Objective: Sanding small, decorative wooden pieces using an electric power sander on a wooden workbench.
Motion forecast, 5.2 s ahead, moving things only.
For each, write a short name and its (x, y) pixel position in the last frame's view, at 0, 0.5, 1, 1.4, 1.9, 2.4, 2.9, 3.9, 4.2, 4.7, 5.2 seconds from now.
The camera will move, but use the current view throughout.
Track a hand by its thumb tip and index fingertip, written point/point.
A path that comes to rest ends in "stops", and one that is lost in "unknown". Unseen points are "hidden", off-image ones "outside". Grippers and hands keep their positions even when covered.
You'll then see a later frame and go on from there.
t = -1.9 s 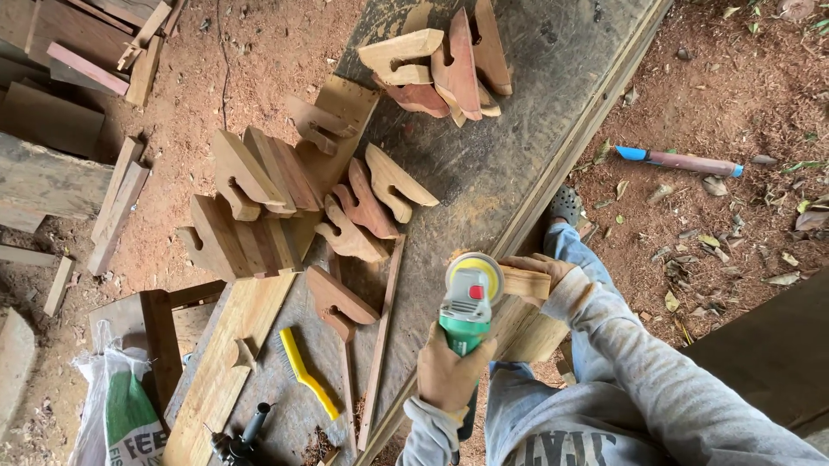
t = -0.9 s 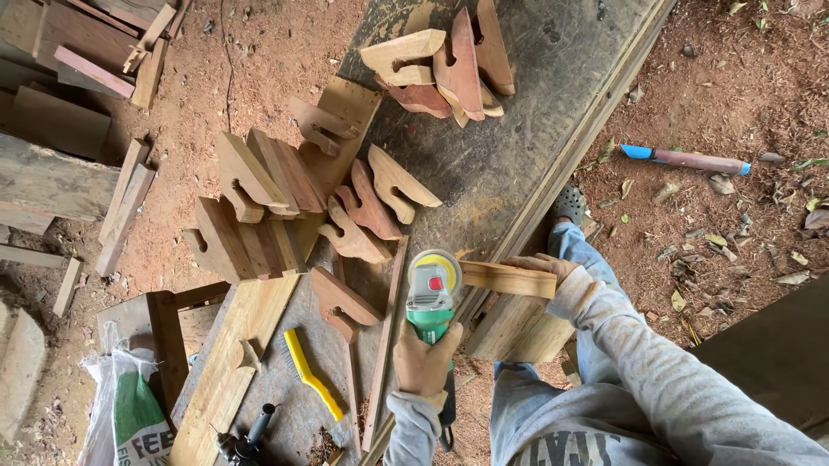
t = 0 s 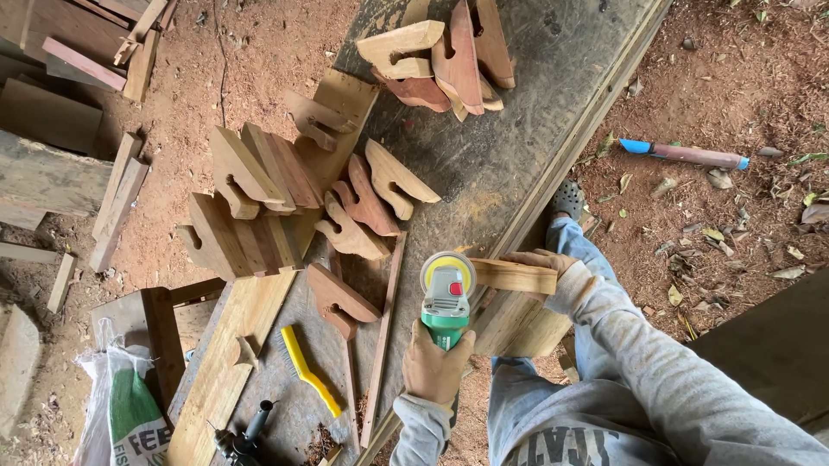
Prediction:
light brown carved wooden piece: (513, 276) (520, 278) (515, 276) (511, 279) (515, 283) (519, 283) (518, 289) stops
left hand: (469, 334)/(438, 318) (483, 341)/(468, 316) (471, 334)/(447, 320) (460, 327)/(440, 313) (461, 328)/(444, 313) (470, 335)/(456, 315) (455, 323)/(450, 307) (477, 348)/(452, 330) (469, 340)/(452, 319) (461, 333)/(448, 314) (466, 339)/(455, 320)
right hand: (524, 290)/(508, 259) (526, 289)/(506, 259) (525, 289)/(506, 259) (526, 292)/(509, 262) (526, 294)/(511, 266) (520, 295)/(514, 268) (529, 299)/(517, 274) (532, 301)/(524, 276) (530, 302)/(523, 278) (545, 250)/(535, 227) (529, 306)/(519, 281)

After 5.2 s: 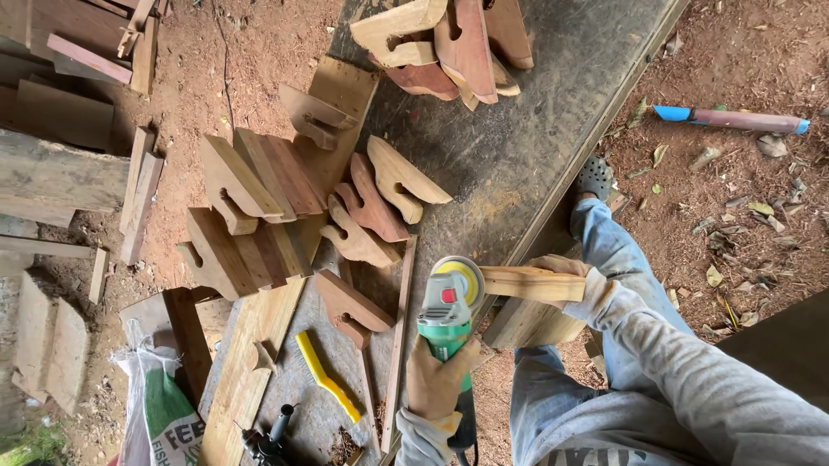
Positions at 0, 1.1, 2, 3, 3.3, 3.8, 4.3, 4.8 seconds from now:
green electric sander with yellow disc: (446, 324) (451, 319) (443, 320) (441, 355) (442, 382) (458, 350) (503, 321) (513, 315)
light brown carved wooden piece: (531, 283) (536, 281) (531, 282) (515, 255) (513, 250) (549, 248) (563, 250) (562, 253)
left hand: (475, 345)/(463, 324) (478, 344)/(463, 319) (470, 345)/(463, 320) (470, 376)/(461, 359) (470, 402)/(459, 380) (486, 373)/(480, 359) (534, 362)/(495, 323) (542, 357)/(502, 314)
right hand: (541, 296)/(529, 270) (543, 292)/(533, 268) (536, 290)/(524, 272) (529, 287)/(520, 265) (523, 277)/(524, 224) (541, 268)/(544, 230) (555, 254)/(537, 236) (550, 253)/(539, 230)

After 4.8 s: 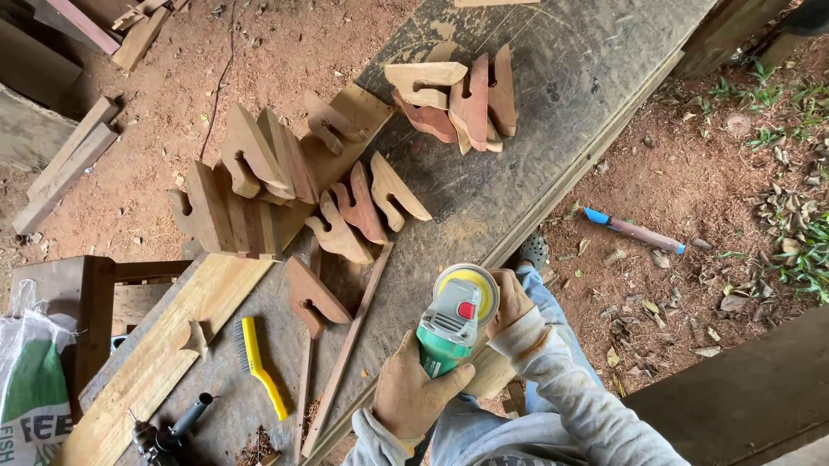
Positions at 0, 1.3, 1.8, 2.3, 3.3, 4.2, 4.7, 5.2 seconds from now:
green electric sander with yellow disc: (448, 334) (446, 338) (428, 333) (444, 340) (435, 333) (440, 327) (436, 318) (431, 316)
left hand: (465, 373)/(438, 334) (469, 376)/(442, 335) (454, 364)/(442, 331) (466, 378)/(438, 341) (458, 365)/(450, 334) (462, 360)/(457, 327) (455, 347)/(454, 325) (452, 341)/(445, 319)
right hand: (486, 297)/(481, 275) (484, 297)/(484, 279) (492, 305)/(485, 279) (484, 300)/(485, 281) (494, 306)/(488, 279) (502, 312)/(490, 289) (489, 307)/(485, 286) (488, 308)/(491, 285)

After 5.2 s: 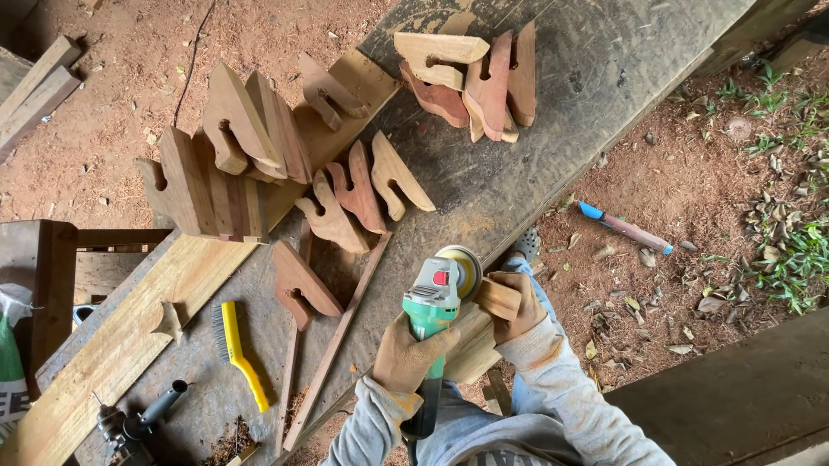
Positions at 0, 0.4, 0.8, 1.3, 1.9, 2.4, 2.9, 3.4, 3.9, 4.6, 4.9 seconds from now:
green electric sander with yellow disc: (431, 308) (422, 303) (433, 331) (441, 333) (431, 323) (423, 317) (421, 323) (451, 319) (429, 316) (442, 316) (432, 310)
light brown carved wooden piece: (496, 298) (494, 296) (502, 298) (503, 298) (501, 298) (496, 296) (508, 294) (521, 299) (508, 298) stops
left hand: (453, 336)/(445, 311) (442, 328)/(435, 307) (462, 368)/(445, 325) (464, 372)/(454, 334) (454, 354)/(448, 326) (442, 344)/(438, 321) (441, 351)/(436, 327) (469, 354)/(453, 319) (451, 343)/(441, 322) (462, 350)/(445, 319) (451, 338)/(445, 314)
right hand: (487, 300)/(492, 278) (489, 300)/(493, 278) (493, 296)/(489, 277) (499, 304)/(487, 278) (489, 297)/(492, 277) (482, 304)/(494, 279) (503, 314)/(524, 280) (511, 318)/(528, 286) stops

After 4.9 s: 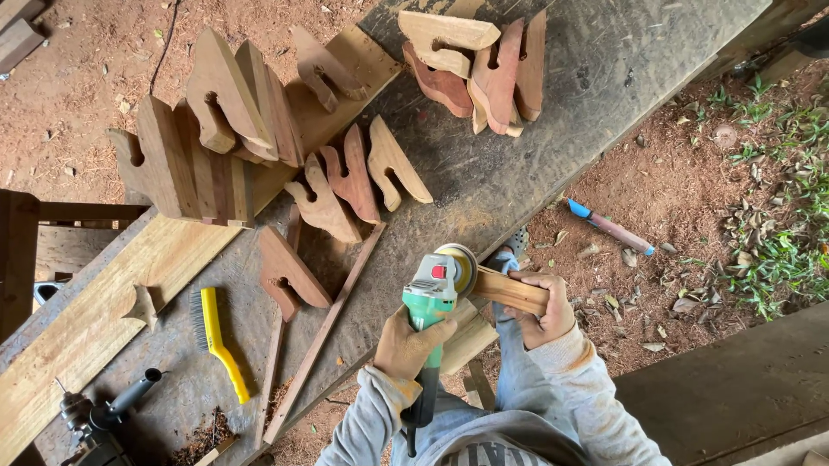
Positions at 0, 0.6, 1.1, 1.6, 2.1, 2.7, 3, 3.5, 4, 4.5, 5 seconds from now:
green electric sander with yellow disc: (430, 299) (418, 300) (401, 352) (400, 363) (406, 353) (406, 355) (414, 306) (440, 294) (441, 293) (434, 289) (424, 285)
light brown carved wooden piece: (508, 290) (503, 289) (504, 300) (513, 285) (488, 269) (480, 272) (484, 276) stops
left hand: (449, 328)/(442, 303) (442, 323)/(412, 317) (425, 378)/(408, 361) (420, 395)/(406, 370) (429, 385)/(412, 360) (430, 384)/(411, 364) (431, 330)/(404, 313) (443, 321)/(412, 306) (443, 321)/(413, 307) (437, 320)/(407, 303) (435, 317)/(405, 298)
right hand: (507, 308)/(529, 281) (506, 308)/(532, 285) (518, 323)/(531, 292) (537, 318)/(555, 289) (507, 297)/(521, 270) (501, 297)/(507, 264) (500, 295)/(499, 266) (499, 290)/(494, 268) (494, 290)/(489, 272) (492, 289)/(487, 271) (488, 288)/(485, 270)

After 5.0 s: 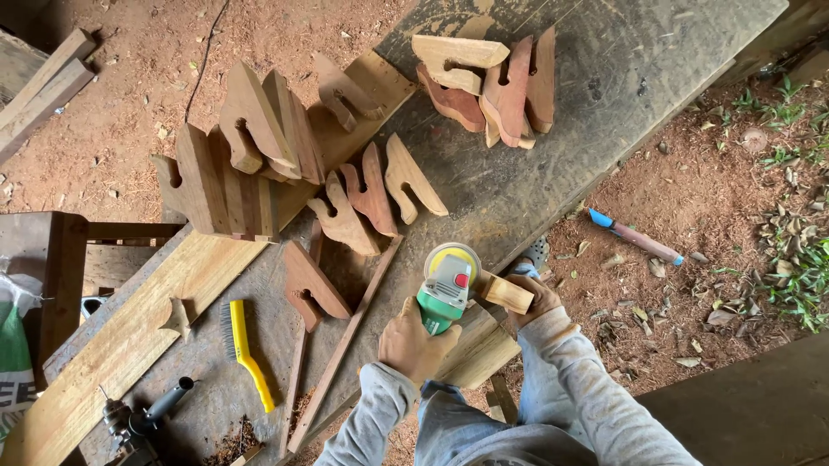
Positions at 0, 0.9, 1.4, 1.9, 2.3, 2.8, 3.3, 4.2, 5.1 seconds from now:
green electric sander with yellow disc: (443, 298) (433, 298) (454, 304) (431, 294) (429, 302) (444, 303) (466, 311) (430, 298) (447, 310)
left hand: (454, 329)/(425, 311) (458, 326)/(440, 311) (464, 333)/(438, 315) (448, 322)/(443, 304) (447, 330)/(442, 306) (455, 332)/(433, 311) (465, 339)/(437, 316) (447, 328)/(433, 304) (460, 345)/(430, 331)

